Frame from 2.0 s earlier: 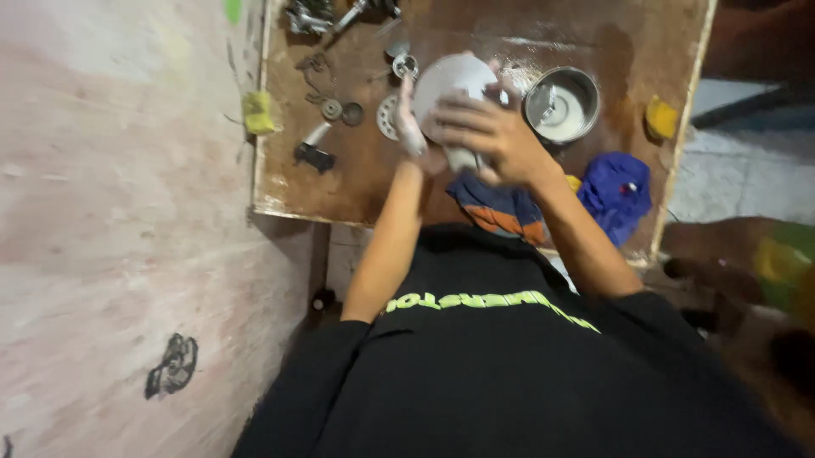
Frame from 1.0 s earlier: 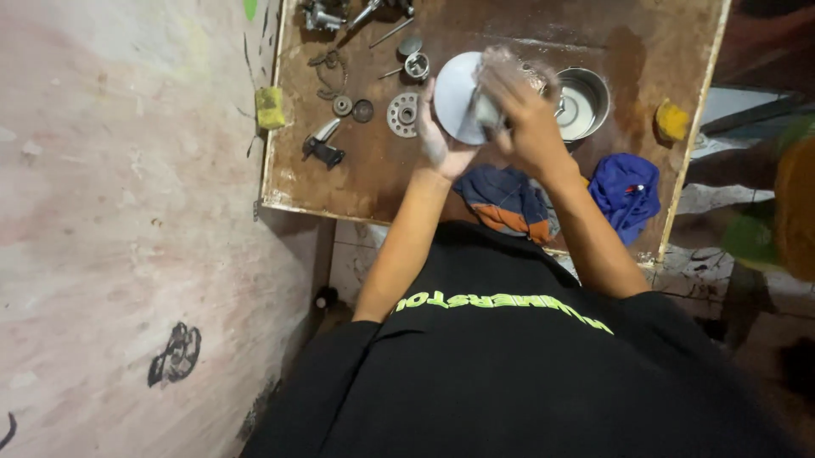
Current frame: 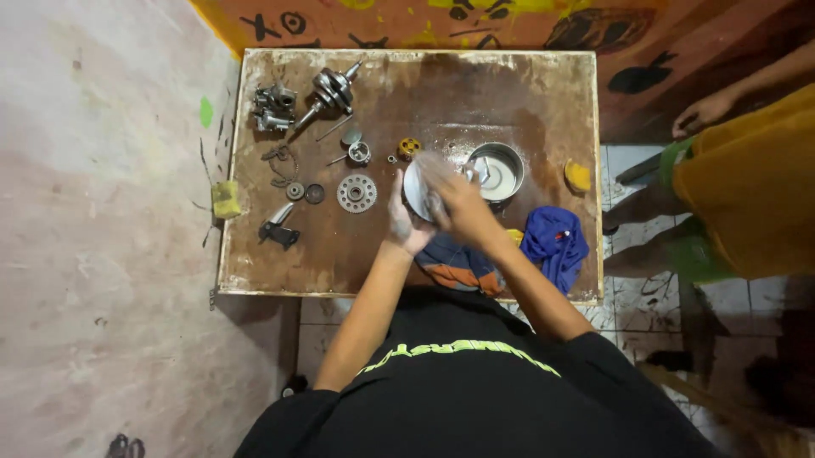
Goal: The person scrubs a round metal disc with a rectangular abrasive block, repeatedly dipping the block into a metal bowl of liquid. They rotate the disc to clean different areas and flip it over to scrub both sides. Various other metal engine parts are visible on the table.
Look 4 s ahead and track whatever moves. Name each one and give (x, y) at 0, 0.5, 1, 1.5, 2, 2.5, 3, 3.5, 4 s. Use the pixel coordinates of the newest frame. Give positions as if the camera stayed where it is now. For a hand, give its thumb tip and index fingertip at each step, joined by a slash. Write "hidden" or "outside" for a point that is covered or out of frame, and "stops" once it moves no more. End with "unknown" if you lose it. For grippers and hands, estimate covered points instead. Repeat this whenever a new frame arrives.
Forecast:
round metal disc: (424, 190) (420, 189) (414, 180) (343, 199) (310, 223) (315, 214) (319, 214) (320, 216) (355, 167)
rectangular gray abrasive block: (436, 191) (440, 196) (423, 189) (500, 179) (488, 162) (485, 158) (490, 146) (486, 167) (471, 145)
left hand: (394, 171)/(435, 159) (386, 176)/(425, 161) (372, 172)/(420, 157) (280, 204)/(344, 165) (257, 228)/(306, 195) (265, 218)/(310, 188) (272, 217)/(314, 190) (278, 216)/(314, 191) (313, 161)/(363, 139)
right hand: (431, 197)/(419, 168) (435, 202)/(424, 184) (435, 224)/(435, 200) (496, 173)/(503, 170) (489, 172)/(496, 166) (481, 165)/(489, 159) (498, 150)/(509, 128) (481, 177)/(490, 162) (484, 143)/(483, 142)

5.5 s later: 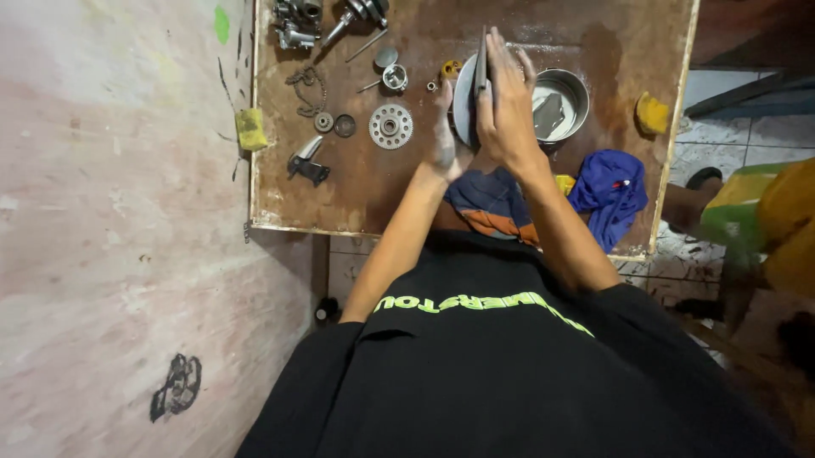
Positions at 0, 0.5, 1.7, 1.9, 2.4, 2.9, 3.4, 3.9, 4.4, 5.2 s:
round metal disc: (466, 102) (457, 111) (455, 111) (475, 81) (461, 126) (447, 88) (439, 92) (453, 106) (448, 104) (465, 123)
rectangular gray abrasive block: (483, 70) (462, 114) (469, 99) (449, 108) (467, 105) (457, 109) (480, 92) (465, 79) (455, 79) (473, 101)
left hand: (440, 86)/(483, 67) (448, 90)/(475, 67) (440, 95)/(475, 81) (431, 79)/(475, 82) (444, 81)/(483, 75) (402, 75)/(463, 61) (385, 83)/(440, 59) (412, 87)/(460, 71) (404, 86)/(457, 83) (450, 113)/(475, 100)
right hand: (480, 100)/(482, 47) (463, 133)/(463, 76) (457, 141)/(465, 89) (451, 158)/(449, 114) (456, 156)/(467, 100) (454, 155)/(450, 106) (470, 146)/(466, 108) (460, 144)/(455, 100) (463, 167)/(446, 110) (463, 160)/(460, 105)

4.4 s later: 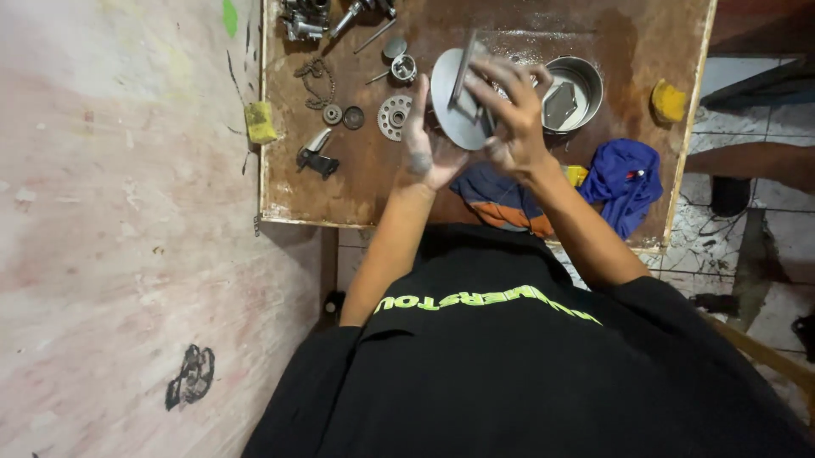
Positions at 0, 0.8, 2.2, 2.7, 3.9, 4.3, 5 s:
round metal disc: (458, 99) (474, 119) (470, 124) (475, 119) (467, 145) (466, 113) (465, 121)
rectangular gray abrasive block: (467, 74) (485, 97) (484, 110) (485, 119) (481, 116) (465, 127) (447, 110)
left hand: (414, 81)/(468, 77) (459, 108)/(485, 95) (472, 109)/(495, 96) (475, 109)/(495, 98) (462, 115)/(491, 104) (459, 108)/(488, 94) (443, 119)/(477, 100)
right hand: (473, 164)/(456, 105) (473, 156)/(471, 101) (474, 161)/(482, 108) (491, 159)/(482, 118) (476, 158)/(472, 115) (467, 169)/(462, 118) (451, 164)/(446, 108)

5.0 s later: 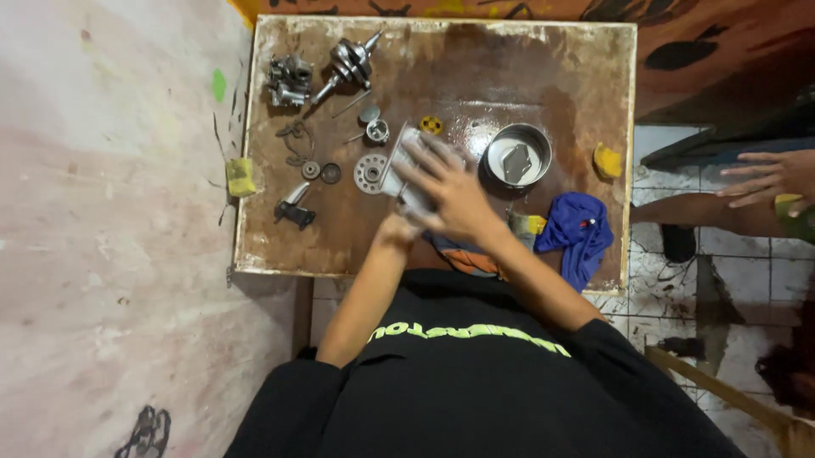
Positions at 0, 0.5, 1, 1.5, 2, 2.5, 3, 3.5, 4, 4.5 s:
round metal disc: (424, 172) (405, 154) (412, 174) (419, 204) (417, 187) (402, 141) (426, 160) (428, 148) (420, 137) (415, 169)
rectangular gray abrasive block: (402, 162) (402, 173) (418, 179) (418, 177) (411, 184) (418, 155) (428, 140) (412, 157) (409, 164) (417, 132)
left hand: (405, 171)/(434, 154) (403, 182)/(436, 166) (418, 189)/(439, 175) (409, 182)/(433, 167) (399, 159)/(429, 143) (381, 146)/(423, 136) (411, 148)/(440, 133) (408, 154)/(446, 138) (403, 146)/(431, 130) (392, 160)/(413, 147)
right hand: (409, 209)/(401, 159) (409, 217)/(401, 169) (420, 221)/(413, 176) (422, 218)/(411, 176) (418, 218)/(408, 175) (423, 203)/(419, 155) (424, 192)/(427, 141) (422, 189)/(413, 152) (422, 193)/(415, 156) (415, 186)/(412, 138)

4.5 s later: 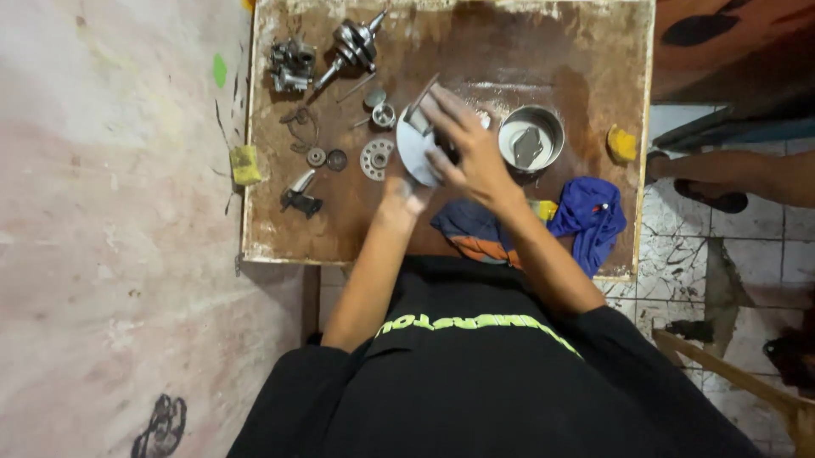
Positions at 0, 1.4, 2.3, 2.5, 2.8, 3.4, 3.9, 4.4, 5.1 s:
round metal disc: (422, 148) (384, 150) (428, 117) (424, 124) (419, 129) (420, 127) (399, 128) (398, 139) (424, 124)
rectangular gray abrasive block: (424, 108) (526, 133) (437, 110) (426, 114) (423, 125) (487, 100) (513, 128) (518, 124) (431, 138)
left hand: (397, 138)/(419, 124) (343, 150)/(376, 123) (397, 100)/(438, 88) (401, 104)/(436, 91) (391, 115)/(425, 95) (385, 110)/(424, 98) (358, 131)/(405, 95) (363, 127)/(404, 104) (395, 104)/(431, 76)
right hand: (423, 166)/(419, 115) (522, 151)/(530, 144) (444, 127)/(431, 99) (439, 125)/(422, 92) (415, 146)/(410, 98) (516, 83)/(483, 90) (514, 134)/(516, 118) (515, 139)/(520, 122) (440, 153)/(432, 136)

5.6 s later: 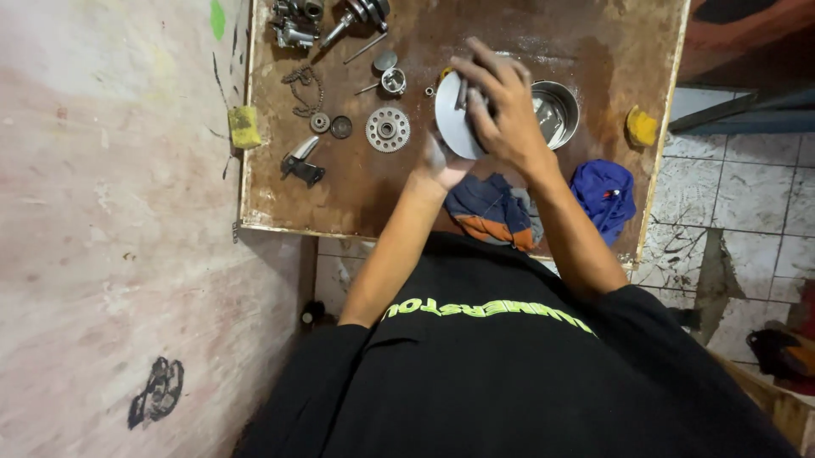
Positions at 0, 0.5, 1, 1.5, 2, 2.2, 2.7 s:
round metal disc: (462, 114) (438, 94) (451, 76) (440, 91) (442, 108) (446, 104) (451, 113)
rectangular gray abrasive block: (467, 89) (439, 116) (429, 118) (445, 125) (467, 132) (478, 106) (459, 104)
left hand: (444, 95)/(473, 76) (432, 92)/(475, 75) (428, 61)/(462, 32) (416, 71)/(460, 38) (409, 77)/(477, 53) (438, 78)/(473, 45) (430, 81)/(475, 58)
right hand: (475, 99)/(459, 63) (443, 135)/(442, 69) (429, 147)/(406, 98) (450, 152)/(436, 98) (478, 144)/(465, 101) (484, 117)/(481, 72) (468, 111)/(451, 68)

